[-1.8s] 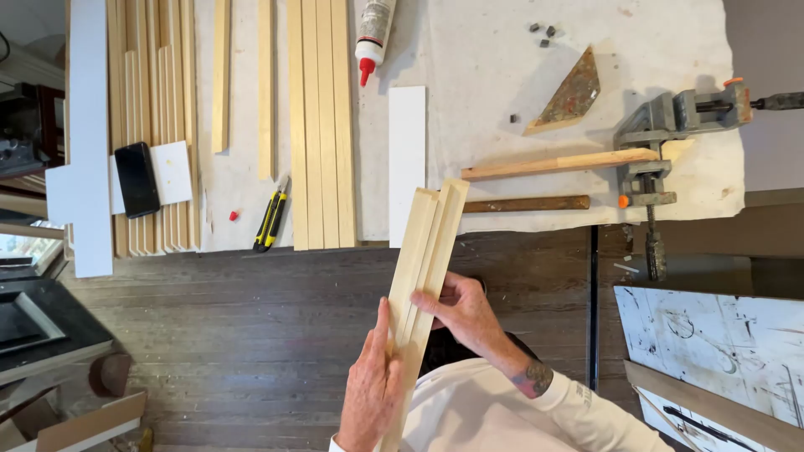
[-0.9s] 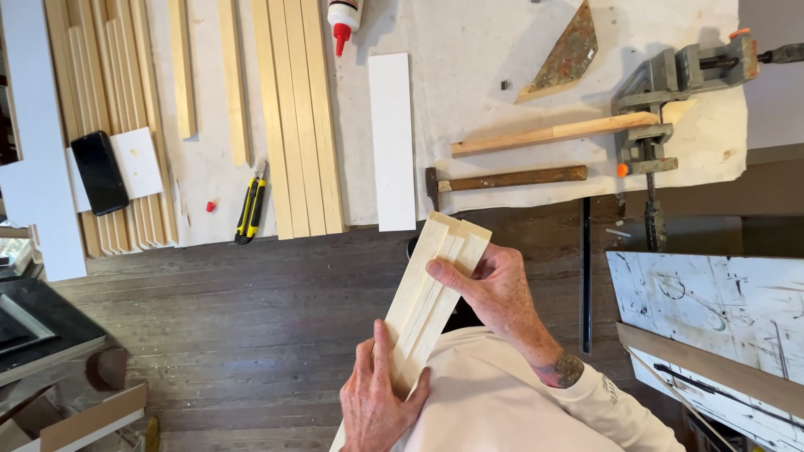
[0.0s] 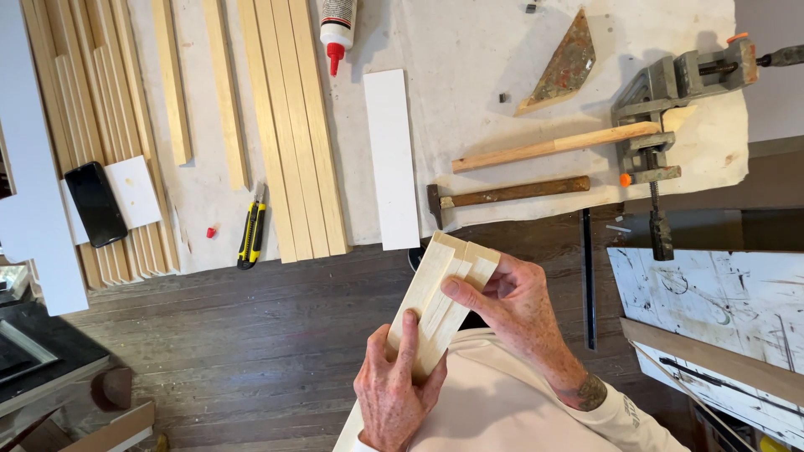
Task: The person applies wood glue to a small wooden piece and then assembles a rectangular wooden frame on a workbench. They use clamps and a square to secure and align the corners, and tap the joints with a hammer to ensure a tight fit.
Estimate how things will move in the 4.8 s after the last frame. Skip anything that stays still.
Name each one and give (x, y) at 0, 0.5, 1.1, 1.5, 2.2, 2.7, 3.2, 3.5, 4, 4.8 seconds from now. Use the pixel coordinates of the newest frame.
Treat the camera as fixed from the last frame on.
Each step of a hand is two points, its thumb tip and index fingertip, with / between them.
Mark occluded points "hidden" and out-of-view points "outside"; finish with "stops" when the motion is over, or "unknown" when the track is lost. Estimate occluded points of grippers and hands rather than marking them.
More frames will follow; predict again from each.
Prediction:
bundle of pale wooden frame strips: (412, 349) (399, 339) (386, 325) (379, 320) (373, 318) (331, 335) (299, 342) (300, 340) (300, 332) (304, 328)
left hand: (443, 355)/(409, 315) (429, 348)/(397, 307) (422, 330)/(389, 297) (415, 327)/(383, 291) (408, 329)/(378, 292) (379, 344)/(338, 326) (367, 339)/(314, 332) (366, 340)/(315, 327) (364, 343)/(315, 320) (357, 336)/(317, 315)
right hand: (448, 286)/(453, 273) (433, 276)/(439, 275) (422, 262)/(424, 255) (416, 255)/(418, 248) (411, 251)/(419, 226) (361, 287)/(376, 278) (312, 319)/(329, 292) (318, 315)/(332, 291) (316, 300)/(333, 275) (332, 297)/(343, 277)

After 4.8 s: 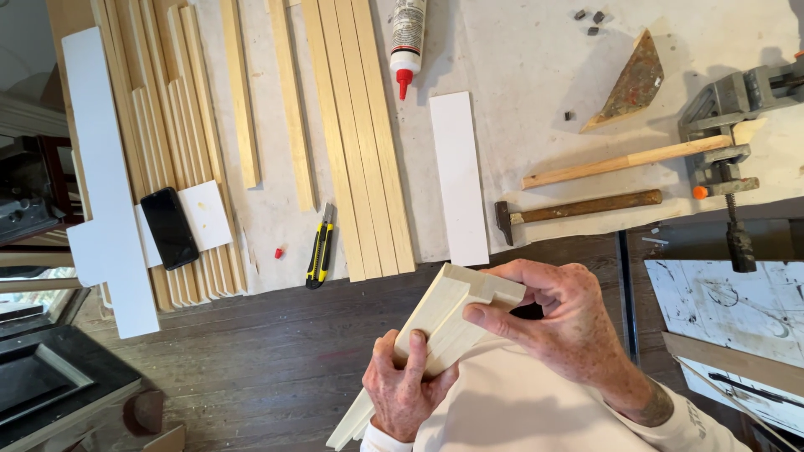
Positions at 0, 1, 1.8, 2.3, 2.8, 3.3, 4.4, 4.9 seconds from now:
bundle of pale wooden frame strips: (418, 347) (418, 340) (408, 311) (416, 293) (436, 302) (458, 312) (451, 377) (450, 382)
white glue bottle with red nozzle: (408, 31) (408, 31) (408, 31) outside outside outside (605, 133) (584, 131)
left hand: (452, 354)/(418, 334) (453, 351)/(417, 329) (437, 327)/(393, 286) (441, 303)/(392, 281) unknown
right hand: (470, 315)/(476, 295) (467, 305)/(474, 290) (507, 97)/(505, 137) (396, 2)/outside (495, 25)/outside outside (653, 118)/(544, 84) (626, 120)/(544, 87)

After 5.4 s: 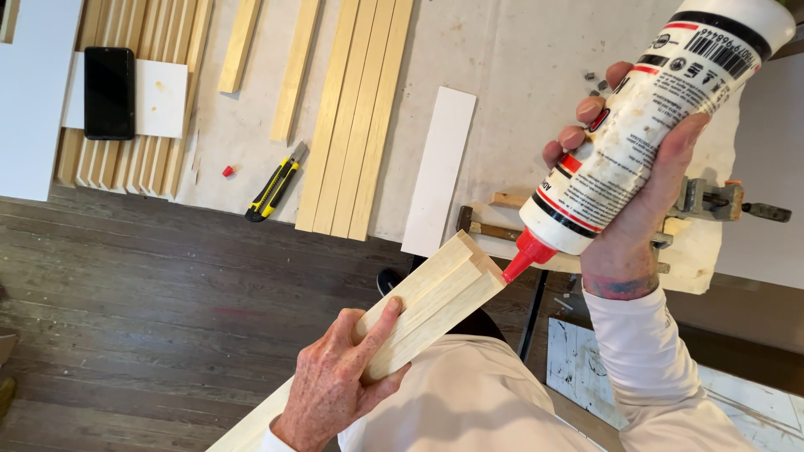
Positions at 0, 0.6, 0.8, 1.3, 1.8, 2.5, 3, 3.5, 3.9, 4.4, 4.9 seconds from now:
bundle of pale wooden frame strips: (383, 336) (386, 337) (388, 339) (394, 337) (399, 331) (382, 303) (372, 287) (377, 296) (377, 334) (376, 354) (372, 362)
white glue bottle with red nozzle: (643, 129) (653, 124) (659, 123) (650, 101) (636, 74) (466, 2) outside (467, 6) stops
right hand: (699, 124)/(616, 78) (710, 128)/(627, 74) (711, 130)/(631, 73) (701, 107)/(628, 49) (694, 73)/(622, 13) (446, 7)/(469, 4) (432, 2)/(450, 12) (485, 58)/(470, 52) (530, 237)/(478, 225) (533, 268)/(480, 262) (528, 277)/(463, 250)

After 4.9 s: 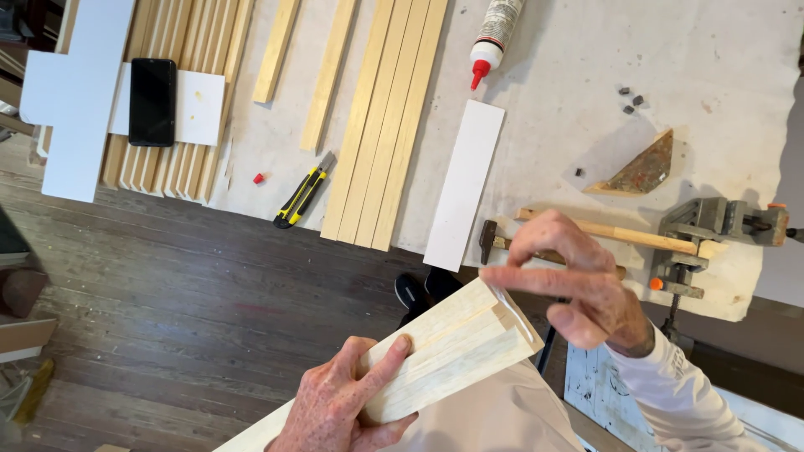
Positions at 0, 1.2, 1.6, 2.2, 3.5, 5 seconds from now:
left hand: (412, 414)/(401, 341) (415, 418)/(407, 343) (418, 417)/(409, 342) (417, 416)/(410, 342) (415, 411)/(405, 339) (413, 396)/(398, 329)
right hand: (562, 310)/(494, 275) (595, 323)/(519, 279) (622, 336)/(509, 283) (621, 321)/(515, 272) (654, 348)/(533, 309) (634, 397)/(504, 289)

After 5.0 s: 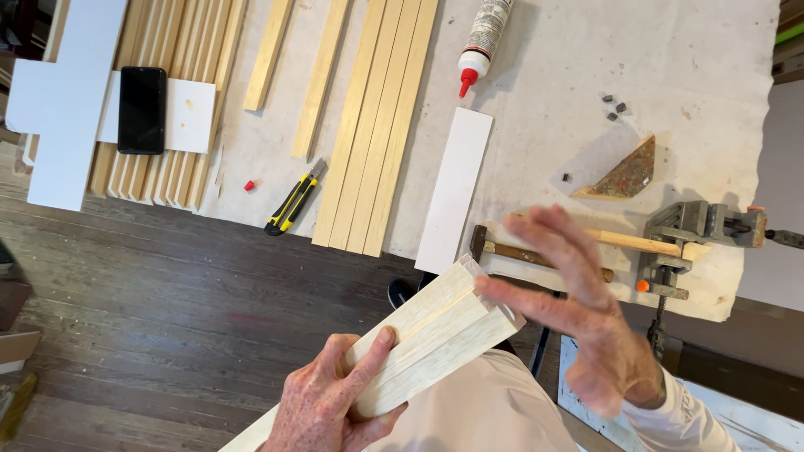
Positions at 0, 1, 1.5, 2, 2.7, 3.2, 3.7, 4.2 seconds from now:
right hand: (605, 396)/(485, 294) (640, 355)/(511, 293) (637, 374)/(505, 288) (620, 394)/(490, 289) (638, 389)/(504, 304) (633, 362)/(504, 306) (629, 343)/(514, 291) (628, 342)/(519, 290)

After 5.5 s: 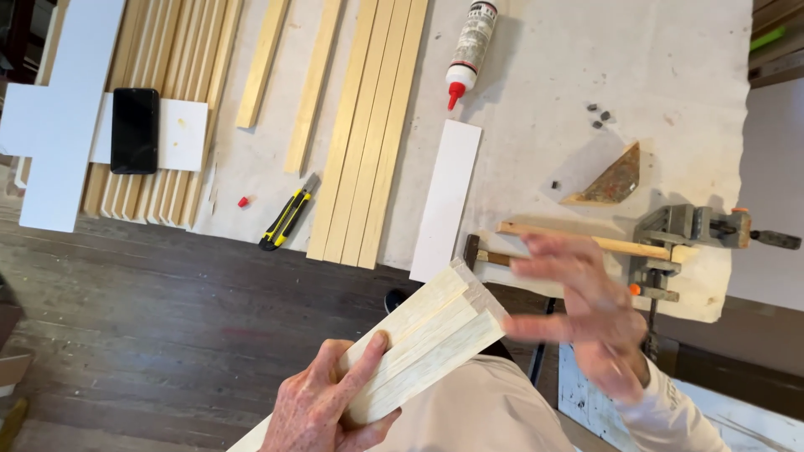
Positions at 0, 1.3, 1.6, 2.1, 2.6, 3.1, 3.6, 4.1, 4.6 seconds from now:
bundle of pale wooden frame strips: (378, 375) (379, 374) (378, 373) (378, 373) (374, 377) (361, 373) (354, 376) (359, 372) (339, 362)
left hand: (395, 408)/(378, 337) (396, 408)/(379, 338) (394, 409)/(377, 338) (393, 409)/(376, 339) (390, 418)/(371, 338) (378, 415)/(353, 336) (371, 417)/(346, 337) (376, 414)/(353, 334) (344, 409)/(324, 328)
right hand: (624, 375)/(512, 332) (614, 399)/(482, 318) (594, 383)/(473, 295) (587, 347)/(482, 285) (633, 343)/(499, 299) (615, 350)/(499, 299) (572, 318)/(468, 289) (531, 311)/(460, 284) (485, 313)/(461, 310)

